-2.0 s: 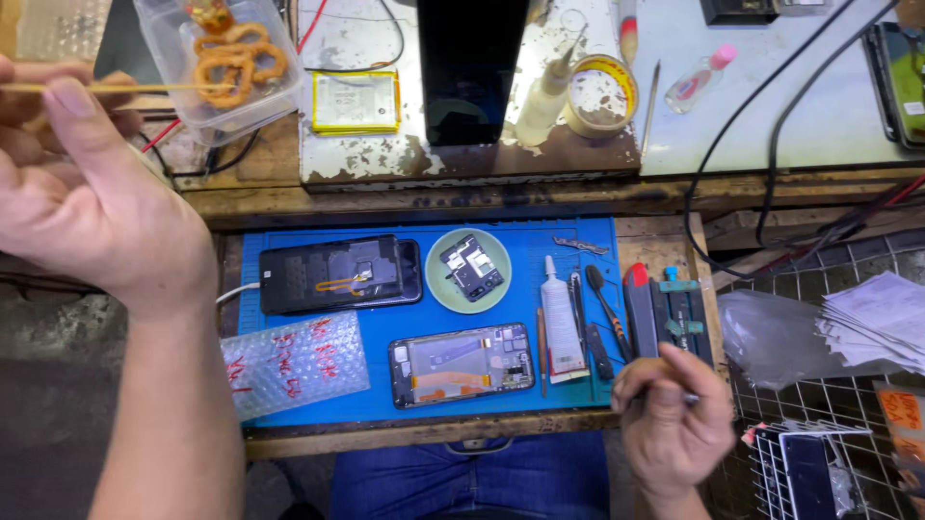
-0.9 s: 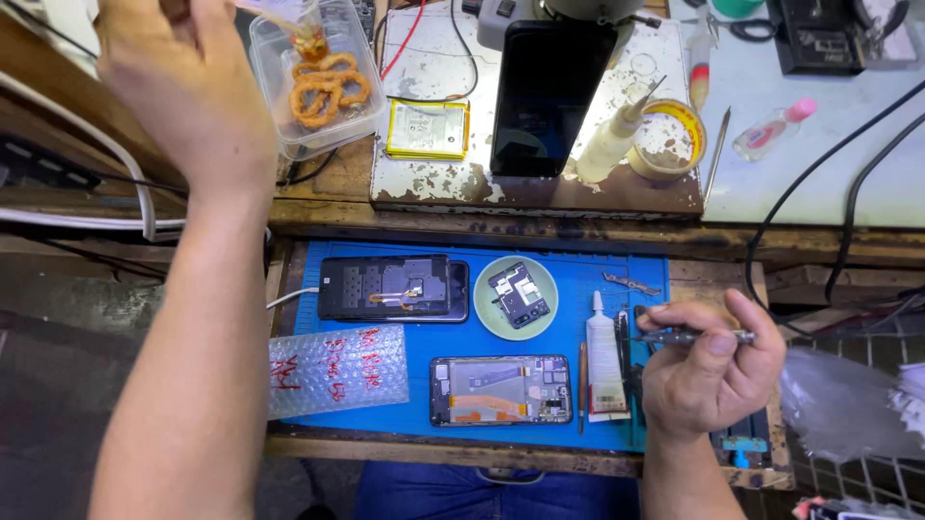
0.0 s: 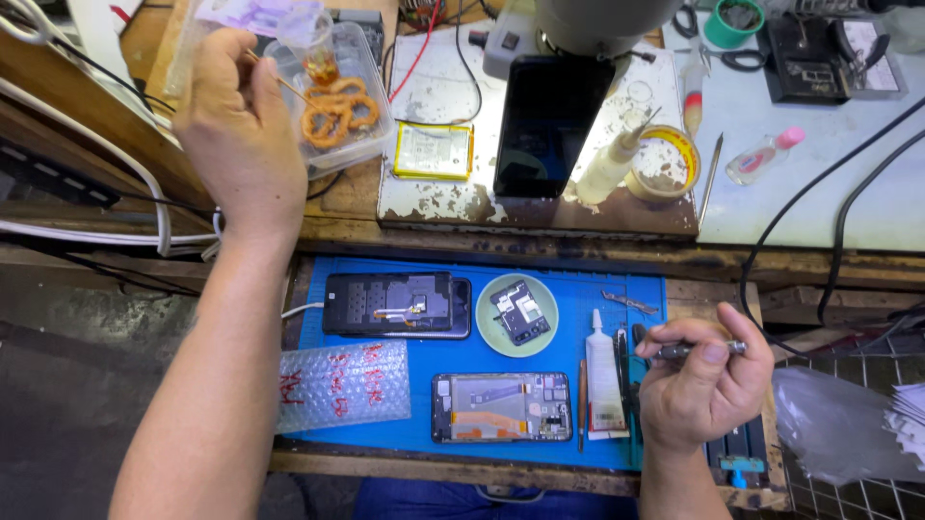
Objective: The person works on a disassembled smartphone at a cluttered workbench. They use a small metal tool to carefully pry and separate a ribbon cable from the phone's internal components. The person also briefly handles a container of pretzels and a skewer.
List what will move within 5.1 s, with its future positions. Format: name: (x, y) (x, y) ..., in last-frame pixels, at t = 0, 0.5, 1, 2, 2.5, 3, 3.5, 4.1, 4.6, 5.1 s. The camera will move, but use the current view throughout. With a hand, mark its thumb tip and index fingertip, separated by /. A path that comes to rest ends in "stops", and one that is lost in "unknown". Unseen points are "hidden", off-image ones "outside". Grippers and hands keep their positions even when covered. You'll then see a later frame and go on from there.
wooden skewer: (286, 82) (296, 72) (313, 67) (290, 81) (291, 73) (282, 61) (293, 58) (303, 59) (304, 57) (318, 59)
left hand: (261, 65)/(249, 41) (273, 58)/(267, 42) (286, 52)/(279, 34) (256, 49)/(254, 33) (260, 38)/(257, 22) (254, 30)/(252, 5) (259, 25)/(261, 3) (274, 33)/(276, 14) (271, 27)/(272, 4) (290, 29)/outside

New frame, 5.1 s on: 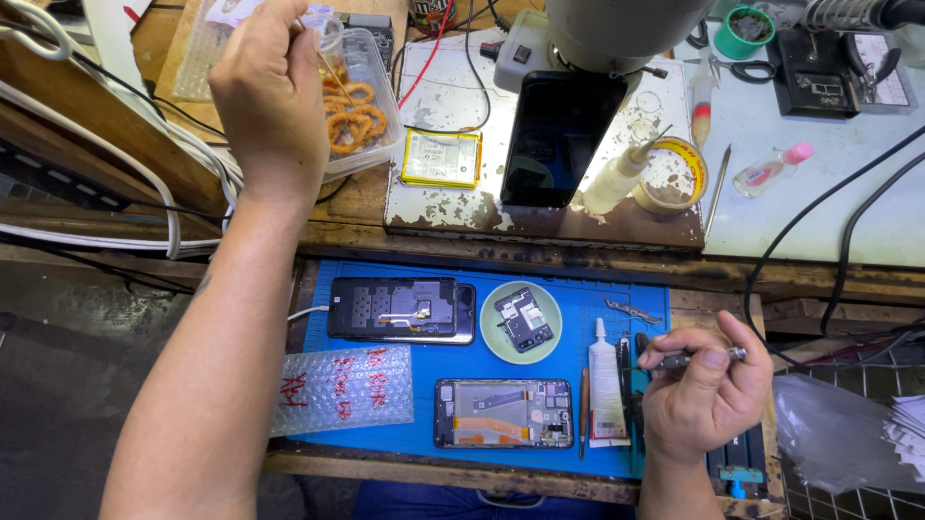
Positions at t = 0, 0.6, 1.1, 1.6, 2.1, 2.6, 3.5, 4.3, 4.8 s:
wooden skewer: (328, 68) (338, 75) (348, 74) (352, 84) (324, 76) (293, 67) stops
golden ring-shaped snack: (347, 131) (352, 126) (357, 130) (360, 119) (347, 133) (333, 130) (328, 130) stops
left hand: (301, 39)/(305, 9) (318, 39)/(319, 2) (334, 38)/(333, 2) (337, 37)/outside (316, 15)/(315, 15) (260, 28)/(255, 10) (274, 33)/(276, 4) stops

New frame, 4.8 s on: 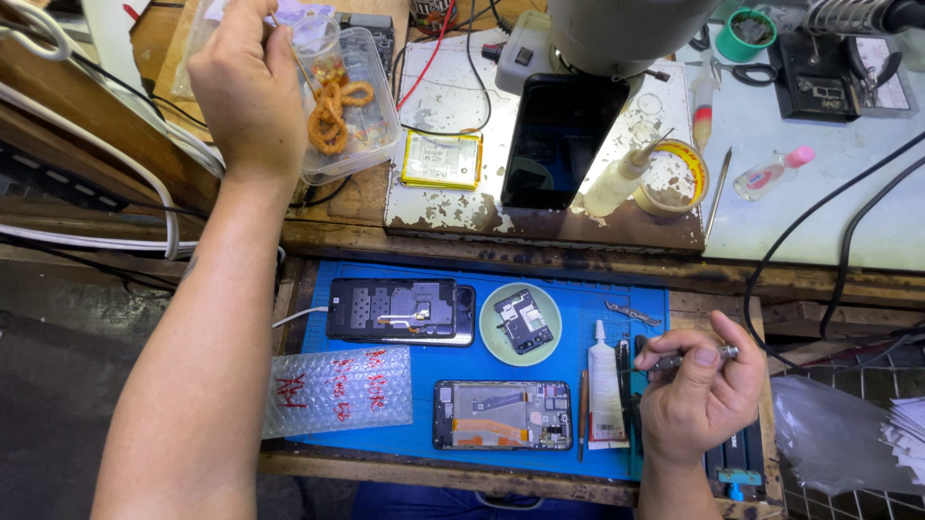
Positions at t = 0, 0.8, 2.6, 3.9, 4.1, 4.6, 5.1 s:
wooden skewer: (301, 69) (297, 71) hidden (322, 26) hidden hidden hidden
silver precision screwdriver: (682, 358) (684, 361) (689, 361) (692, 356) (691, 359) (695, 367) (663, 477)
opened smartphone with orange ribbon cable: (502, 415) (502, 415) (502, 415) (502, 415) (502, 415) (506, 430) (502, 435)
golden ring-shaped snack: (327, 129) (328, 131) hidden (342, 59) (342, 59) hidden hidden
right hand: (707, 346)/(716, 321) (709, 348)/(718, 325) (713, 347)/(724, 322) (714, 346)/(722, 320) (711, 350)/(726, 321) (686, 363)/(758, 342) (659, 477)/(717, 457)

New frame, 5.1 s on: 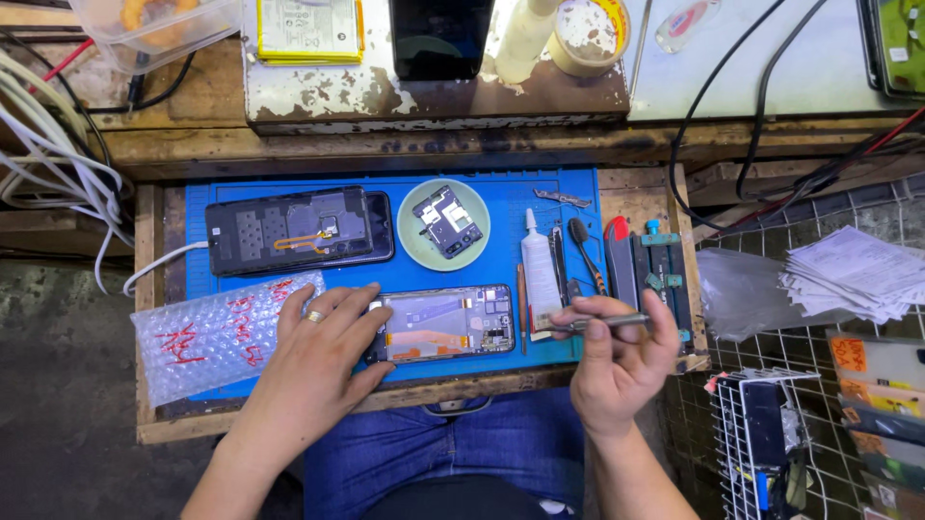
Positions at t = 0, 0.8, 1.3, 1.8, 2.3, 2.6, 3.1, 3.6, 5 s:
silver precision screwdriver: (600, 322) (607, 325) (606, 325) (503, 356) (597, 341) (616, 330) (611, 329) (649, 331) (601, 300)
opened smartphone with orange ribbon cable: (441, 324) (438, 322) (438, 322) (438, 322) (438, 322) (438, 322) (438, 322) (438, 322) (398, 366)
left hand: (385, 368)/(383, 308) (385, 374)/(378, 316) (377, 374)/(376, 306) (371, 378)/(360, 309) (275, 356)/(262, 342) (285, 349)/(273, 336) (292, 347)/(275, 333) (301, 348)/(287, 331) (395, 453)/(350, 400)
right hand: (596, 323)/(647, 290) (596, 326)/(663, 305) (590, 325)/(661, 306) (493, 365)/(547, 333) (574, 341)/(645, 327) (601, 329)/(673, 323) (592, 329)/(666, 314) (635, 331)/(709, 316) (505, 342)/(511, 310)

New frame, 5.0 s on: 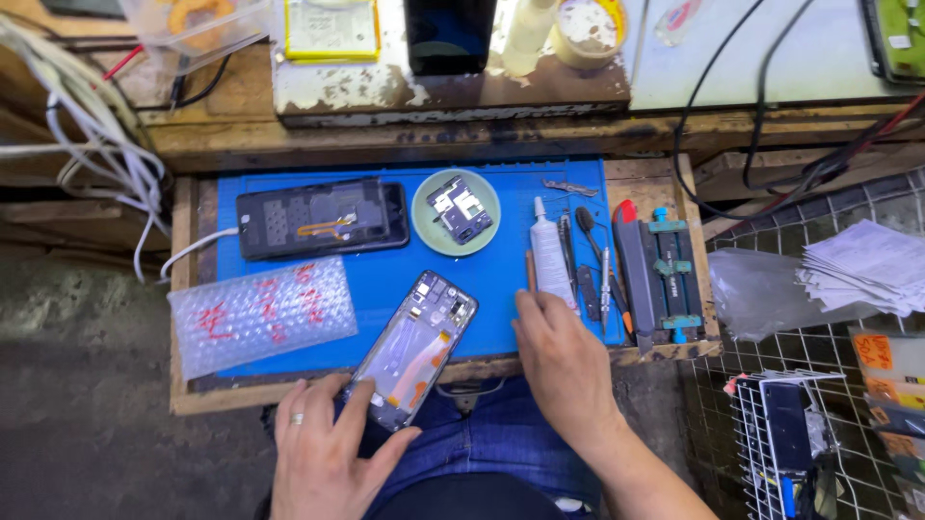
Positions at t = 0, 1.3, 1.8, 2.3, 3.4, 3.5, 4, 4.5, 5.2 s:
thin copper-colored pry tool: (530, 282) (518, 408) (486, 388) (476, 380) (476, 381) (475, 379) (475, 378) (476, 378) (472, 370)
left hand: (410, 433)/(367, 379) (472, 423)/(451, 372) stops
right hand: (516, 326)/(522, 294) (499, 398)/(500, 381) (492, 403)/(492, 387) (486, 403)/(487, 384) (485, 402)/(486, 383) (485, 404)/(486, 385) (486, 401)/(487, 383) (483, 397)/(486, 379) (482, 393)/(484, 373)

